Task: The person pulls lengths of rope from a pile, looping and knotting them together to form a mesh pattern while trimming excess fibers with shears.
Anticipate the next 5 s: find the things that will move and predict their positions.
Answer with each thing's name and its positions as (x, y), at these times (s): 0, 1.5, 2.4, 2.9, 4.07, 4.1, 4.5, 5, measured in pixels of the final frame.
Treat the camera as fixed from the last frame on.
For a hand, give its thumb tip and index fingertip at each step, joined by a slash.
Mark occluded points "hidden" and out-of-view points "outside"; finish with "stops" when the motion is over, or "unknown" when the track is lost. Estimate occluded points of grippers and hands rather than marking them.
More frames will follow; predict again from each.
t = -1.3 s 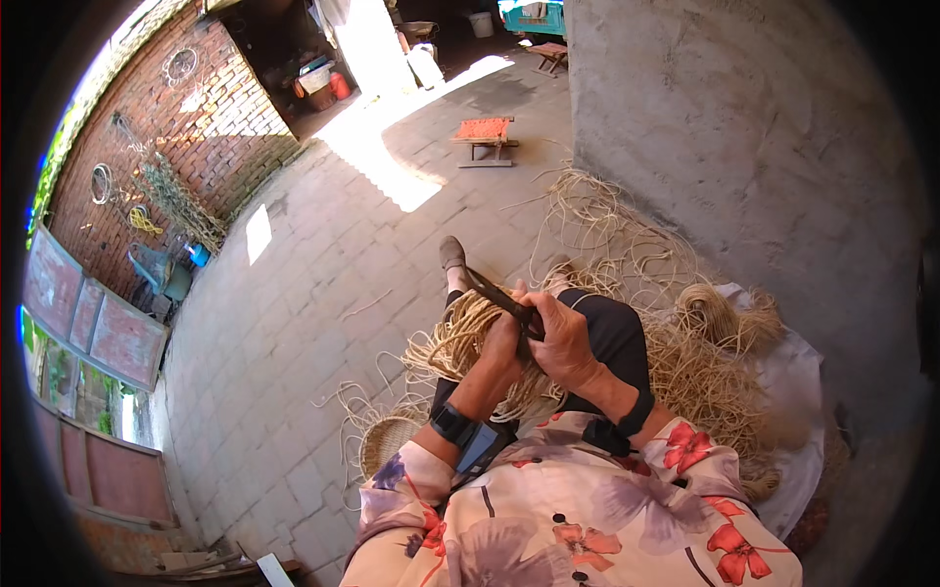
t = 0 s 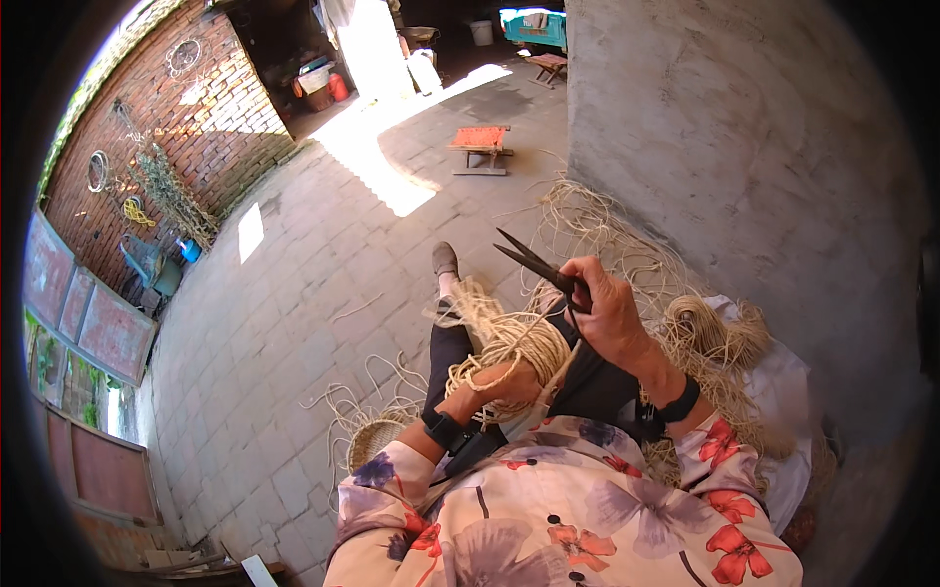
black metal shears: (551, 274) (663, 275) (529, 288) (505, 272) (613, 208) (612, 212) (684, 227) (464, 266)
looped bundle of straw rope: (511, 345) (506, 247) (485, 274) (483, 265) (524, 288) (518, 285) (367, 247) (381, 271)
single length of straw rope: hidden hidden hidden hidden (571, 251) (570, 254) (503, 189) (444, 332)
left hand: (545, 397)/(553, 376) (559, 265)/(554, 252) (474, 228)/(473, 227) (454, 224)/(472, 227) (522, 242)/(527, 234) (522, 242)/(525, 234) (381, 202)/(376, 197) (407, 229)/(412, 218)
right hand: (563, 305)/(569, 275) (645, 284)/(644, 267) (524, 316)/(524, 267) (504, 298)/(513, 254) (608, 246)/(588, 220) (616, 242)/(594, 221) (672, 255)/(666, 229) (464, 305)/(452, 270)

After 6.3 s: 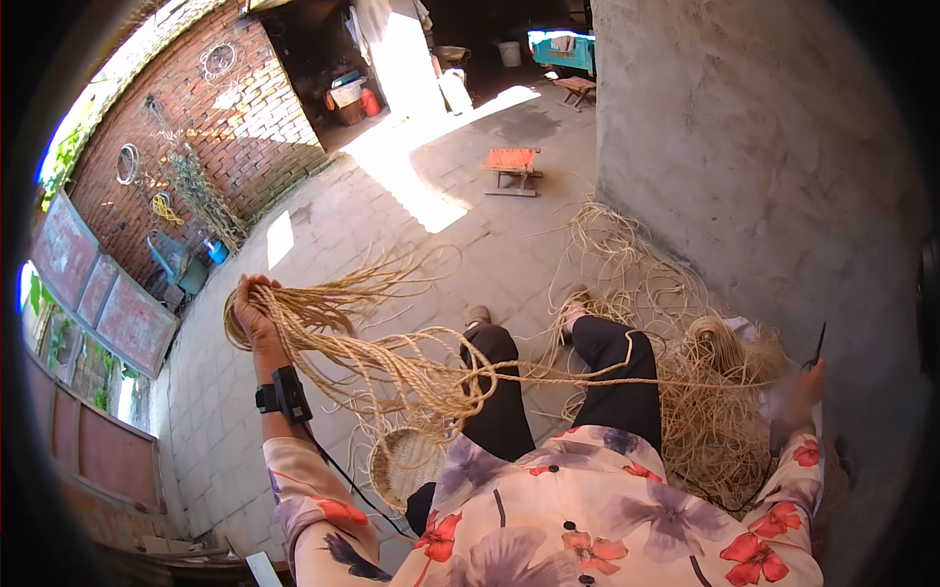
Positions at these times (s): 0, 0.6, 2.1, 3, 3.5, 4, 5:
black metal shears: (815, 358) (627, 401) (569, 388) (824, 332) (518, 300) (539, 284) (561, 291)
looped bundle of straw rope: (323, 326) (337, 336) (377, 363) (450, 328) (468, 319) (511, 329) (506, 342)
single length of straw rope: (617, 382) (552, 405) (541, 408) (692, 341) hidden hidden hidden
left hand: (241, 275)/(249, 281) (265, 270)/(273, 282) (330, 277)/(331, 281) (422, 278)/(425, 268) (486, 275)/(484, 270) (530, 305)/(543, 304) (522, 296)/(534, 304)
right hand: (808, 372)/(819, 360) (618, 420)/(616, 398) (575, 415)/(569, 396) (827, 348)/(833, 327) (514, 325)/(521, 296) (533, 304)/(543, 273) (549, 315)/(562, 287)

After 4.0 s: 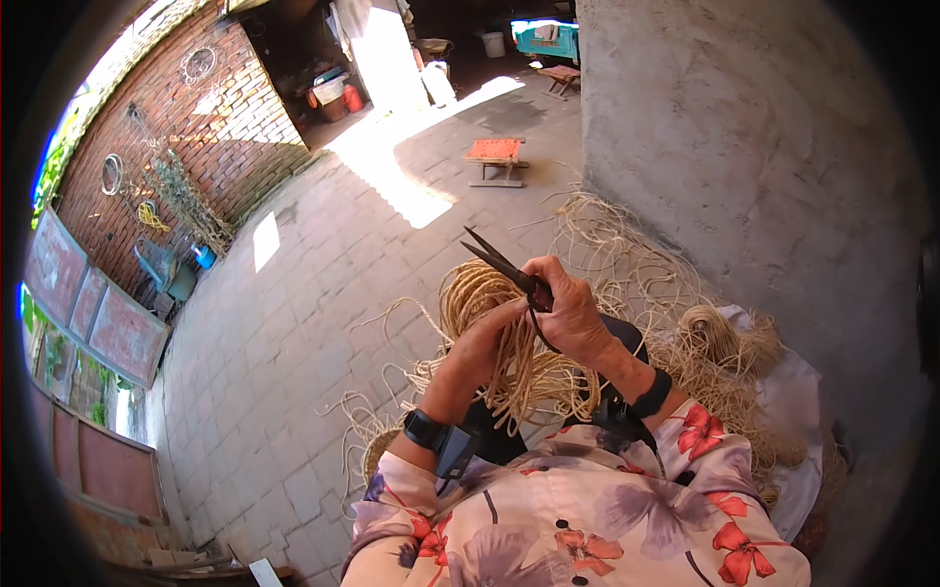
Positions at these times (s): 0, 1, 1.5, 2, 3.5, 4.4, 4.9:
black metal shears: (526, 283) (549, 289) (548, 322) (550, 318) (693, 332) (705, 300) (576, 317)
looped bundle of straw rope: (499, 330) (495, 343) (459, 329) (472, 334) (305, 266) (302, 264) (356, 178)
left hand: (517, 305)/(531, 303) (509, 295)/(522, 302) (509, 305)/(503, 319) (535, 338)/(536, 329) (214, 184)/(247, 176) (186, 188)/(218, 176) (202, 113)/(255, 84)
right hand: (520, 304)/(530, 273) (537, 314)/(549, 285) (553, 324)/(537, 348) (554, 321)/(537, 343) (683, 343)/(686, 327) (715, 307)/(710, 294) (564, 306)/(561, 304)

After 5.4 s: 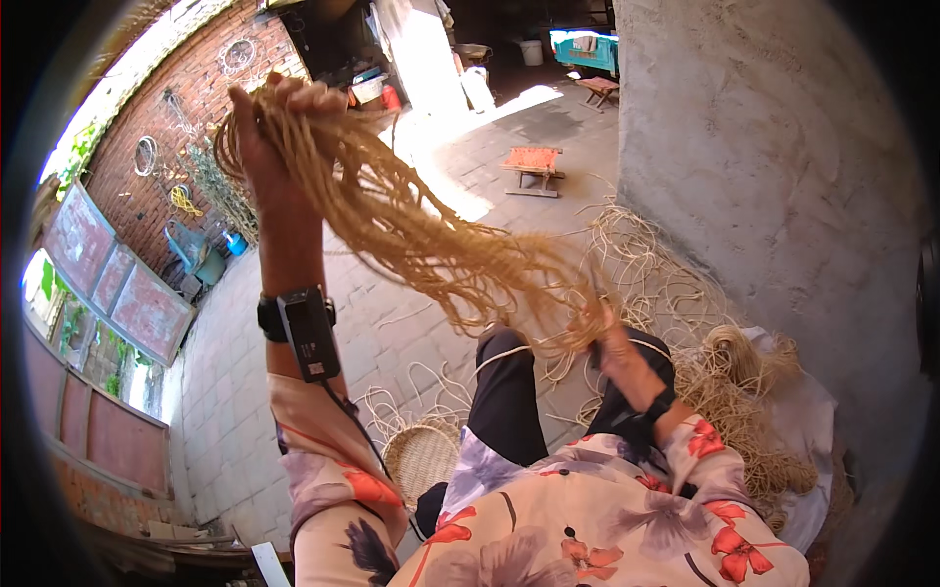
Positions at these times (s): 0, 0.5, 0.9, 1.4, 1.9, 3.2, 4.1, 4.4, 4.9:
black metal shears: (599, 311) (694, 275) (612, 352) (659, 335) (806, 219) (744, 242) (553, 403) (550, 386) (537, 183)
looped bundle of straw rope: (385, 205) (393, 276) (395, 256) (380, 238) (496, 317) (390, 344) (297, 406) (298, 420) (303, 433)
single length of straw rope: hidden (607, 288) (582, 357) (620, 347) (703, 239) (542, 306) (474, 358) (480, 365) (520, 213)
left hand: (230, 97)/(277, 80) (257, 248)/(277, 229) (230, 187)/(262, 177) (221, 188)/(270, 184) (469, 386)/(475, 379) (370, 313)/(374, 298) (246, 375)/(243, 367) (245, 394)/(246, 389) (255, 402)/(256, 403)
right hand: (581, 315)/(587, 306) (680, 283)/(685, 274) (615, 375)/(616, 367) (650, 350)/(652, 342) (799, 219)/(799, 215) (735, 245)/(736, 245) (542, 398)/(544, 420) (548, 373)/(540, 396) (531, 169)/(529, 192)

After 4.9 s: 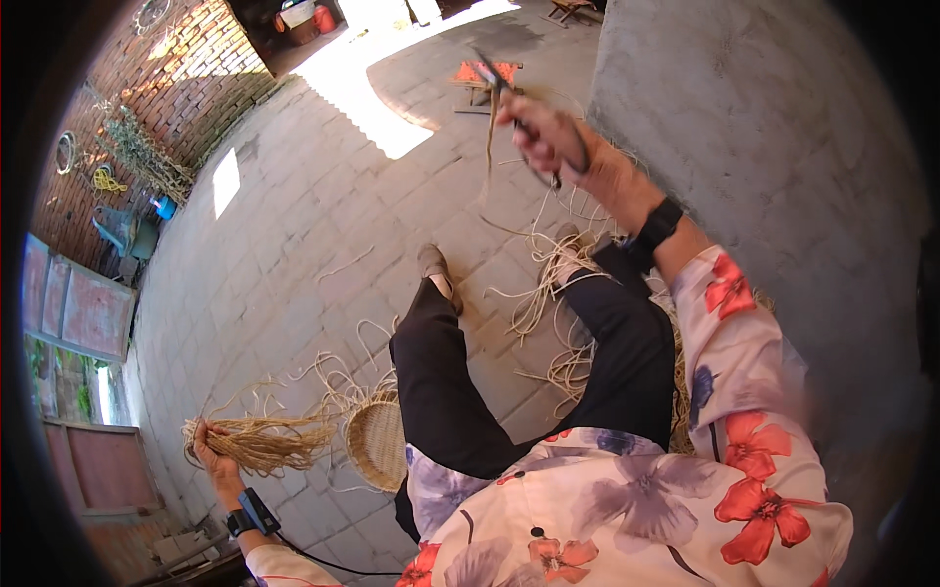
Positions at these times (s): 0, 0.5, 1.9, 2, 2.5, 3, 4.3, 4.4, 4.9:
black metal shears: (520, 117) (517, 122) (634, 290) (721, 283) (711, 289) (583, 384) (876, 327) (829, 298) (628, 345)
looped bundle of straw rope: (257, 442) (277, 438) (304, 357) (281, 366) (341, 323) (364, 351) (388, 385) stops
single length of straw rope: (489, 154) (362, 234) (467, 344) (468, 341) (508, 392) (487, 382) (670, 323) (556, 324) (566, 353)
left hand: (200, 421)/(202, 422) (217, 415)/(219, 421) (220, 304)/(218, 298) (205, 310)/(203, 308) (316, 269)/(317, 267) (398, 316)/(385, 322) (223, 300)/(243, 294) (233, 276)/(250, 281) (532, 337)/(525, 327)
right hand: (513, 96)/(505, 128) (528, 102)/(512, 145) (626, 324)/(622, 301) (715, 308)/(716, 291) (706, 310)/(711, 288) (602, 392)/(594, 375) (863, 321)/(872, 310) (828, 311)/(837, 293) (628, 389)/(611, 352)

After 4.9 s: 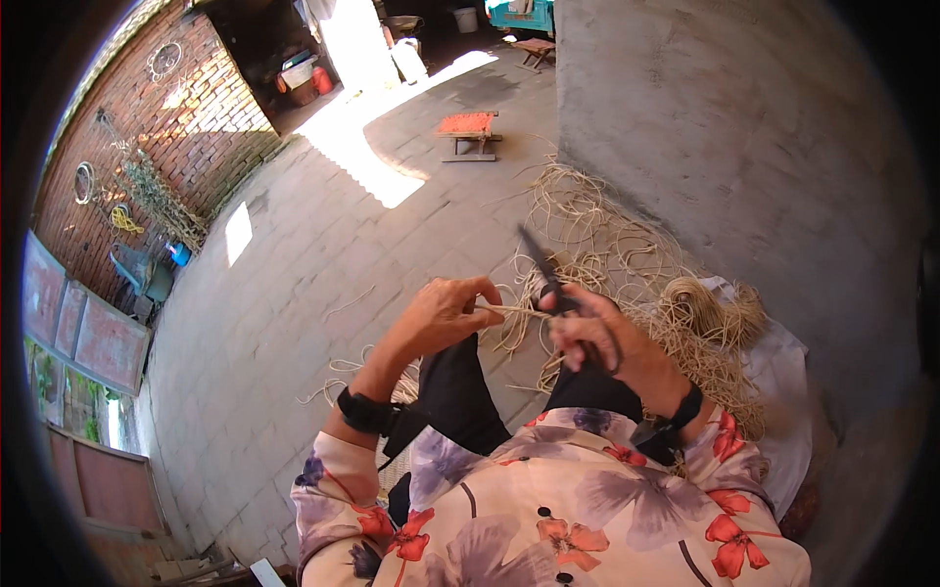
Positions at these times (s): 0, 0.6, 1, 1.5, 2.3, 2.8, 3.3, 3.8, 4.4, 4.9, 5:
black metal shears: (558, 293) (676, 307) (547, 324) (549, 350) (735, 271) (526, 319) (824, 284) (679, 305) (498, 340) (589, 296) (578, 289)
single length of straw rope: (511, 310) (521, 323) (505, 316) (522, 367) (500, 343) (486, 339) (518, 326) (527, 341) (526, 271) (515, 307) (520, 312)
left hand: (485, 302)/(480, 297) (396, 304)/(403, 315) (471, 328)/(475, 336) (513, 368)/(506, 369) (358, 323)/(366, 326) (453, 325)/(456, 322) (282, 334)/(283, 333) (344, 293)/(357, 297) (486, 285)/(494, 282) (473, 329)/(476, 335) (478, 333)/(481, 338)
right hand: (563, 327)/(549, 305) (682, 323)/(671, 312) (562, 316)/(534, 338) (538, 374)/(528, 334) (732, 284)/(737, 263) (524, 353)/(514, 324) (818, 285)/(828, 277) (668, 320)/(668, 294) (487, 360)/(496, 347) (583, 298)/(578, 311) (552, 311)/(554, 293)

